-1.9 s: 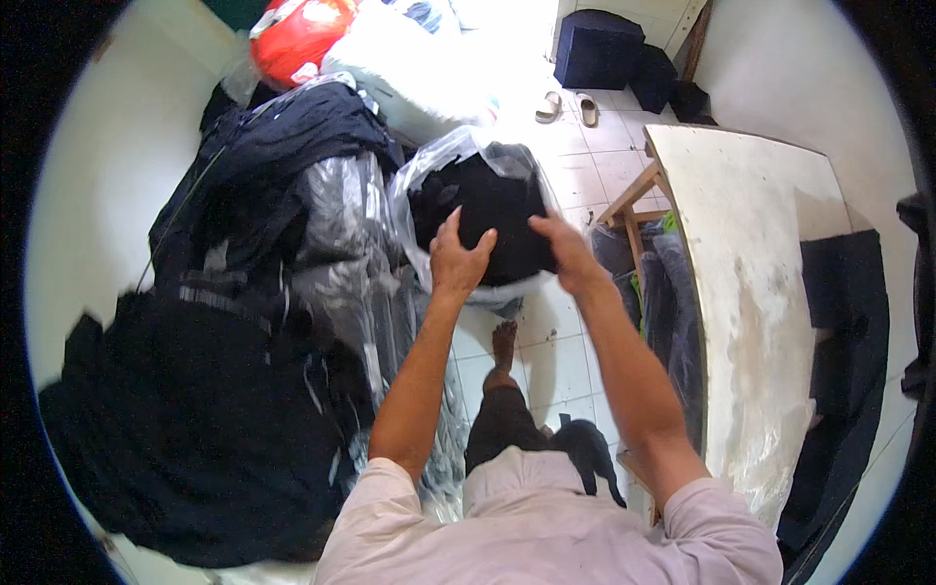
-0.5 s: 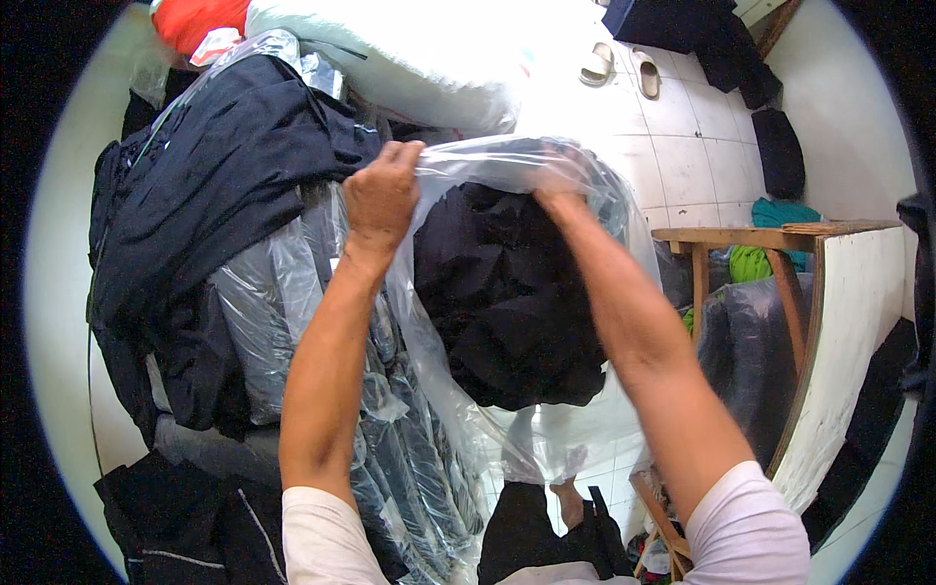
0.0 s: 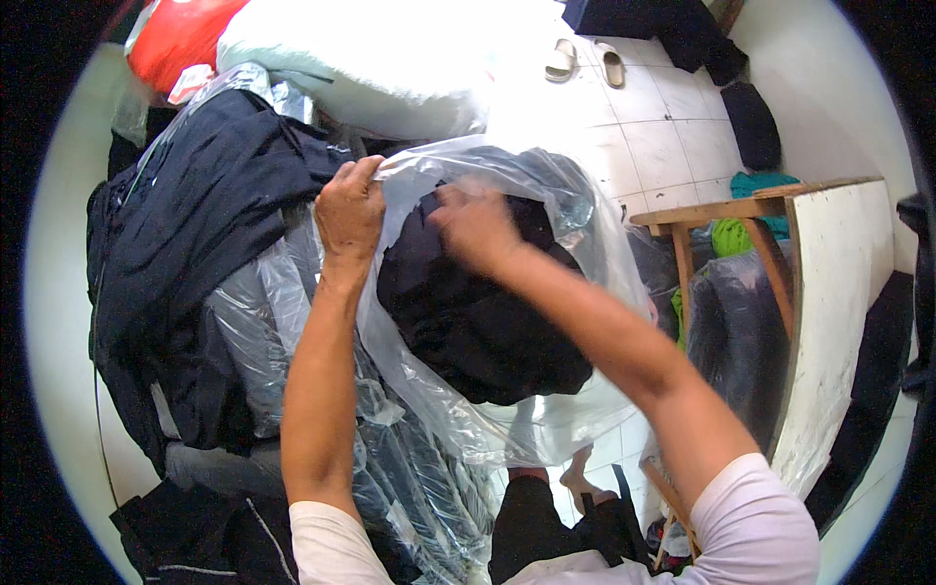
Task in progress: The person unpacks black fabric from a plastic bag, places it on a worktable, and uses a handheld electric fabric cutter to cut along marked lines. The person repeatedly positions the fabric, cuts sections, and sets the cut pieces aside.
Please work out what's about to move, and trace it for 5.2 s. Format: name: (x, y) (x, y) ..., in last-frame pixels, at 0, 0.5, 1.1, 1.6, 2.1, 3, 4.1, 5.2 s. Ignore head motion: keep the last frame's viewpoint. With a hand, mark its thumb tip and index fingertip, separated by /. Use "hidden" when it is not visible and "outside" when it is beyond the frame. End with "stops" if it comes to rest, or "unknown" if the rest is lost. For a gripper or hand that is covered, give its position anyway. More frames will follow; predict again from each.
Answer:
clear plastic bag of black fabric scraps: (490, 300) (499, 308) (540, 306) (493, 284) (494, 288) (490, 286) (541, 409) (569, 569)
left hand: (371, 174)/(378, 154) (379, 182)/(377, 158) (484, 365)/(427, 364) (421, 387)/(428, 384) (443, 378)/(432, 385) (414, 395)/(418, 409) (498, 484)/(496, 484) outside
right hand: (434, 222)/(440, 201) (518, 221)/(518, 183) (630, 349)/(664, 348) (571, 375)/(568, 373) (566, 325)/(577, 326) (552, 356)/(561, 353) (607, 437)/(608, 427) (605, 570)/(607, 564)

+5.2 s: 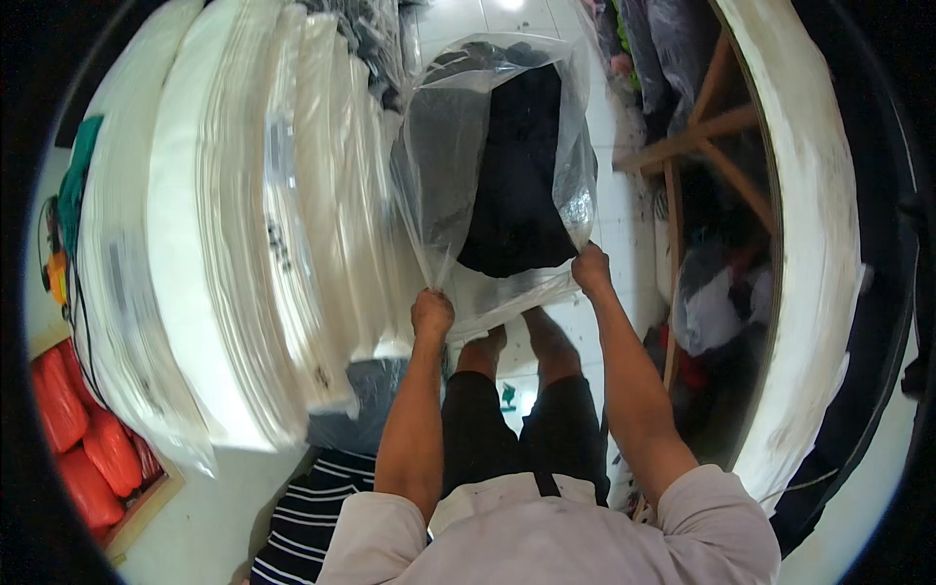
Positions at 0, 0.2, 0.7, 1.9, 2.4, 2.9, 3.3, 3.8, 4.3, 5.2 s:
clear plastic bag of black fabric scraps: (497, 183) (509, 261) (518, 393) (531, 523) (545, 525) stops
black fabric stack with neckline cutout: hidden hidden hidden (726, 558) (726, 558) (726, 558) (726, 558) (727, 570) (738, 557) (777, 553)
oblong stack of black fabric panels: hidden hidden hidden (773, 553) (773, 553) (773, 553) (773, 553) (774, 560) (788, 533) (808, 541)
left hand: (442, 288)/(438, 295) (461, 368)/(456, 372) (478, 472)/(471, 471) (498, 553)/(495, 553) (457, 556)/(457, 546) outside outside/(662, 582) (722, 578)/(725, 562) (735, 565)/(722, 555) (784, 519)/(773, 495)
right hand: (575, 256)/(577, 247) (588, 335)/(586, 326) (577, 440)/(580, 433) (567, 546)/(567, 538) (576, 557)/(583, 540) outside outside (718, 580)/(712, 566) (712, 584)/(701, 580) (754, 561)/(750, 558)

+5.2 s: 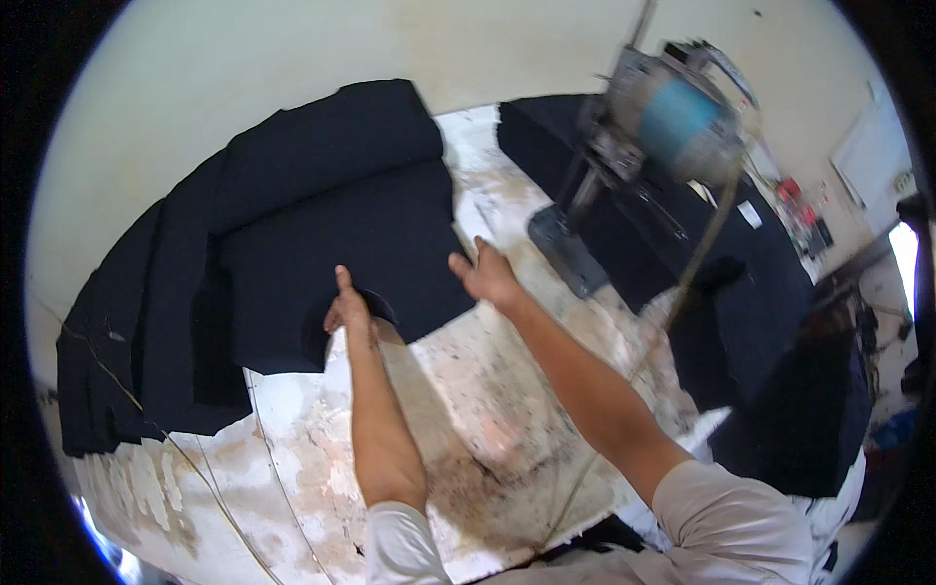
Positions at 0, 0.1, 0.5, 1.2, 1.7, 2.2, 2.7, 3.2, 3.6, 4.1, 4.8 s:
black fabric stack with neckline cutout: (348, 263) (353, 263) (362, 249) stops
oblong stack of black fabric panels: (329, 149) (349, 147) stops
blue and gray electric fabric cutter: (651, 132) (651, 132) (651, 132) (658, 165) (692, 191) (704, 200) (683, 208) (681, 202) (701, 210) (699, 208) (694, 204)
left hand: (339, 265)/(326, 325) (346, 289)/(338, 311) (593, 455)/(582, 439) (367, 582)/(360, 576) (651, 100)/(648, 118) (609, 154)/(638, 134) (589, 138)/(596, 124) (603, 121)/(604, 125) (641, 121)/(639, 138) (640, 117)/(636, 140) (720, 79)/(719, 93)
right hand: (449, 255)/(478, 243) (502, 353)/(507, 311) (699, 247)/(709, 227) (634, 267)/(643, 245) (674, 297)/(669, 263) (668, 269)/(675, 262) (658, 277)/(666, 262) (654, 278)/(661, 264) (657, 277)/(670, 261) (655, 289)/(668, 281) (653, 289)/(671, 277)

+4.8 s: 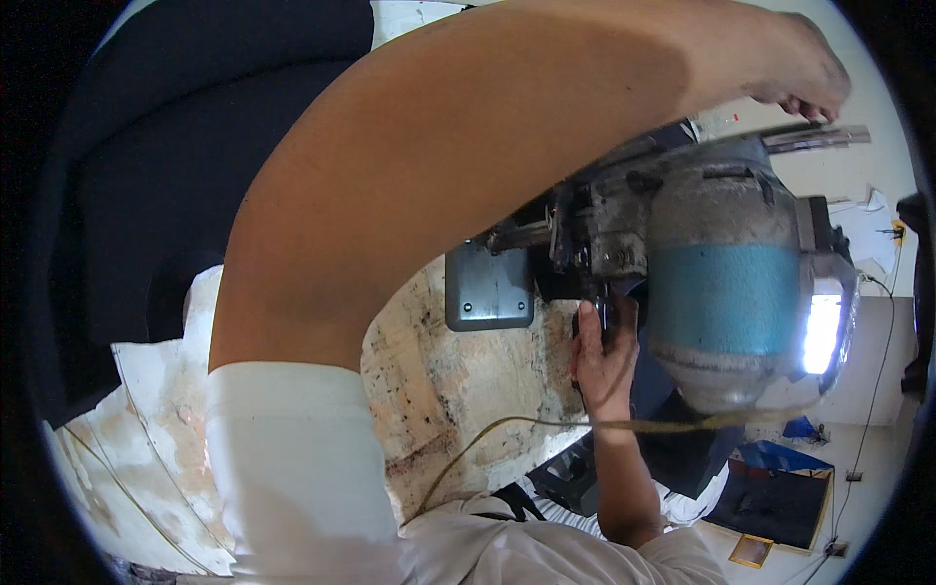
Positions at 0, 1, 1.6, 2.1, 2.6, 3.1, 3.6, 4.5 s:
blue and gray electric fabric cutter: (695, 263) (717, 237) (681, 204) (695, 223) (693, 221) (693, 221) (703, 230) (707, 246)
left hand: (801, 139)/(786, 146) (782, 161)/(778, 163) (579, 133)/(584, 133) (539, 173)/(569, 187) (529, 177)/(569, 181) (524, 180)/(566, 184) (523, 182)/(563, 185) (516, 180)/(559, 180)
right hand: (585, 305)/(608, 290) (568, 257)/(583, 268) (568, 246)/(567, 258) (566, 251)/(581, 267) (570, 243)/(578, 262) (564, 243)/(574, 265) (563, 249)/(589, 272) (556, 282)/(609, 264)

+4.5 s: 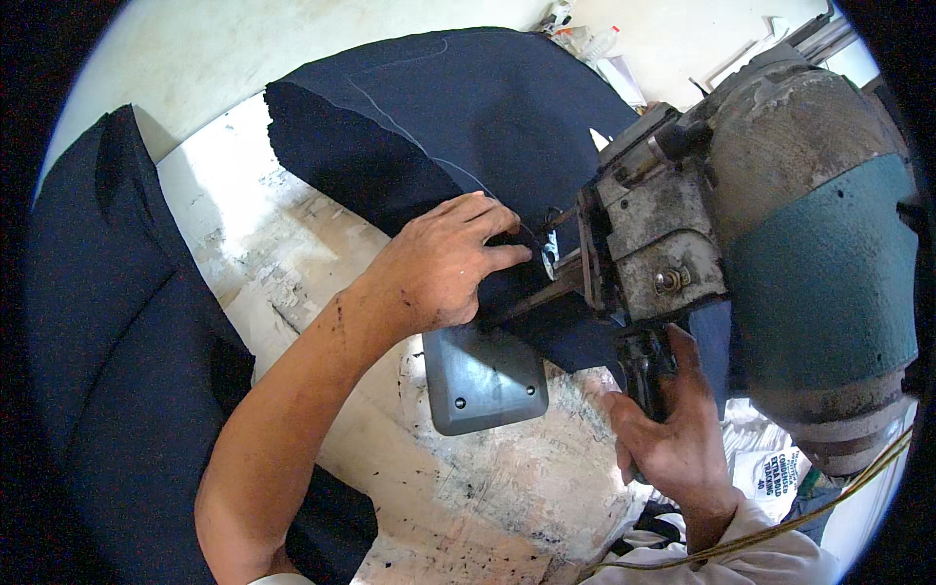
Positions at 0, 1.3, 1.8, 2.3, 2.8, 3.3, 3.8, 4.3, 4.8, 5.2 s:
blue and gray electric fabric cutter: (768, 249) (713, 184) (702, 165) (690, 143) (675, 117) (655, 97) (640, 79) (613, 58) (579, 44) (535, 23)
small bundle of black fabric offcuts: hidden hidden hidden hidden hidden hidden (452, 245) (452, 245) (433, 229) (435, 228)
left hand: (468, 283)/(522, 250) (460, 281)/(486, 269) (438, 240)/(478, 221) (409, 229)/(457, 200) (407, 232)/(458, 202) (401, 230)/(445, 200) (339, 201)/(396, 159) (357, 189)/(349, 142) (470, 231)/(408, 288) (488, 222)/(426, 287)
right hand: (609, 404)/(652, 330) (637, 355)/(634, 297) (627, 336)/(619, 281) (618, 314)/(610, 259) (610, 274)/(594, 241) (596, 266)/(590, 200) (589, 250)/(577, 190) (568, 219)/(562, 152) (554, 205)/(541, 148) (526, 165)/(502, 113)

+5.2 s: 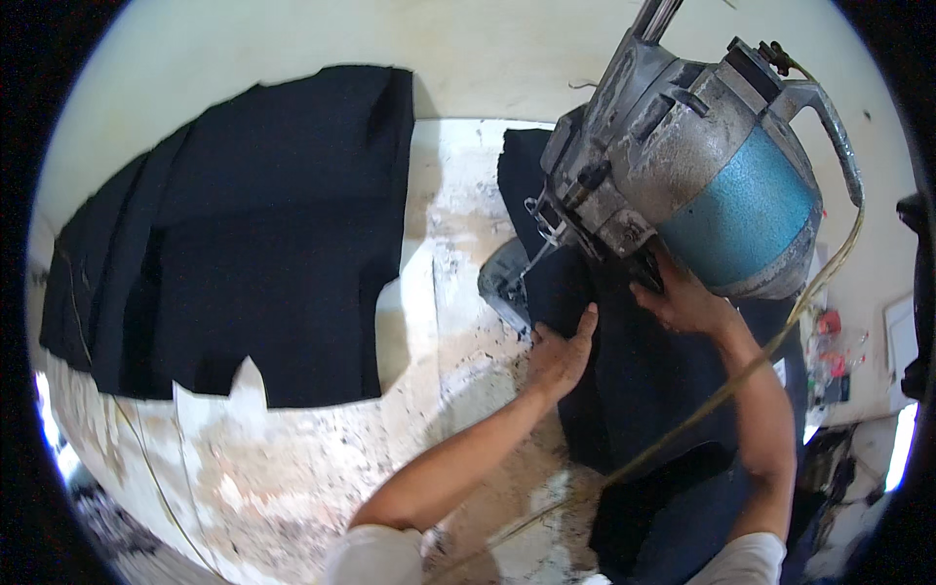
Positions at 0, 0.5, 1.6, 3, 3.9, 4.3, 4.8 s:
blue and gray electric fabric cutter: (680, 178) (619, 140) (589, 136) stops
small bundle of black fabric offcuts: (556, 290) (516, 300) (422, 457) outside outside outside hidden
left hand: (591, 309)/(533, 326) (528, 311)/(501, 329) (432, 507)/(409, 487) outside outside outside outside
right hand: (639, 287)/(645, 239) (609, 245)/(629, 219) (424, 445)/(473, 385) outside/(333, 562) outside outside outside

